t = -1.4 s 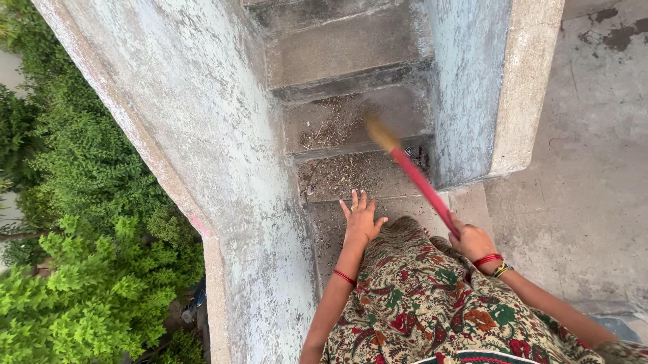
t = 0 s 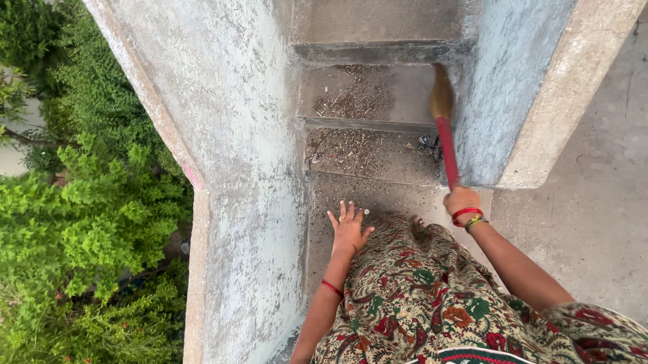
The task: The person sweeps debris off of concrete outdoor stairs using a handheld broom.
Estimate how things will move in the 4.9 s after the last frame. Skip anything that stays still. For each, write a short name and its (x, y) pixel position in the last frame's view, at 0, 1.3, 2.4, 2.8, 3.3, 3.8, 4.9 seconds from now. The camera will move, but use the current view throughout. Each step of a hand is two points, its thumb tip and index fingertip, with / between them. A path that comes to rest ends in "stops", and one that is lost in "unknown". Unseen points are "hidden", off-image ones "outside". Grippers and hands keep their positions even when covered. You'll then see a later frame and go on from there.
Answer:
straw hand broom with red handle: (444, 133) (314, 145) (319, 117) (315, 115) (302, 134) (299, 140) (326, 122)
left hand: (373, 229)/(361, 210) (255, 170)/(228, 138) (246, 185)/(214, 157) (246, 183)/(213, 156) (248, 184)/(215, 156) stops
right hand: (446, 191)/(455, 180) (331, 199)/(336, 200) (314, 156)/(318, 159) (314, 156)/(320, 160) (314, 177)/(320, 177) (312, 177)/(315, 183) (316, 157)/(318, 156)

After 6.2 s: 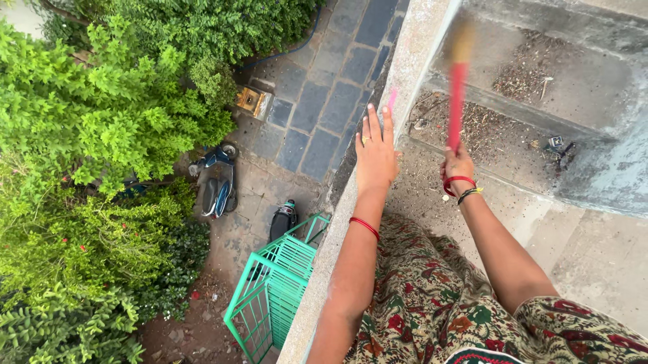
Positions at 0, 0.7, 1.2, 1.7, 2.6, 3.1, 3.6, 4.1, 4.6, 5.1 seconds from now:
straw hand broom with red handle: (457, 91) (491, 128) (480, 83) (457, 82) (456, 99) (462, 129) (485, 209) (543, 207) (508, 136) (530, 144)
left hand: (399, 153)/(383, 108) (396, 153)/(380, 108) (395, 153)/(378, 108) (393, 153)/(377, 108) (391, 154)/(373, 108) (386, 152)/(367, 105) (395, 144)/(376, 94) (407, 141)/(408, 94) (406, 153)/(417, 111) (439, 187)/(447, 149)
right hand: (452, 148)/(457, 144) (459, 180)/(458, 183) (450, 134)/(451, 135) (449, 133)/(452, 134) (453, 157)/(464, 150) (466, 185)/(471, 178) (498, 265)/(504, 265) (526, 274)/(522, 285) (506, 193)/(503, 201) (515, 208)/(513, 211)

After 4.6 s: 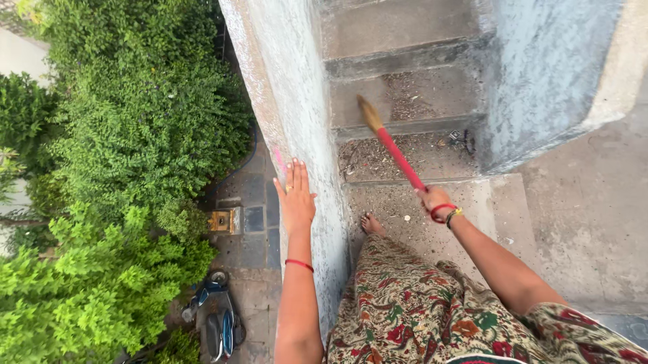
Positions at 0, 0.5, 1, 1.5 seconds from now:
straw hand broom with red handle: (393, 150) (412, 148) (428, 119) (386, 136)
left hand: (314, 195)/(302, 164) (352, 209)/(341, 180) (386, 192)/(373, 165) (388, 186)/(376, 159)
right hand: (415, 190)/(419, 197) (427, 198)/(431, 201) (435, 148)/(435, 159) (404, 170)/(410, 175)

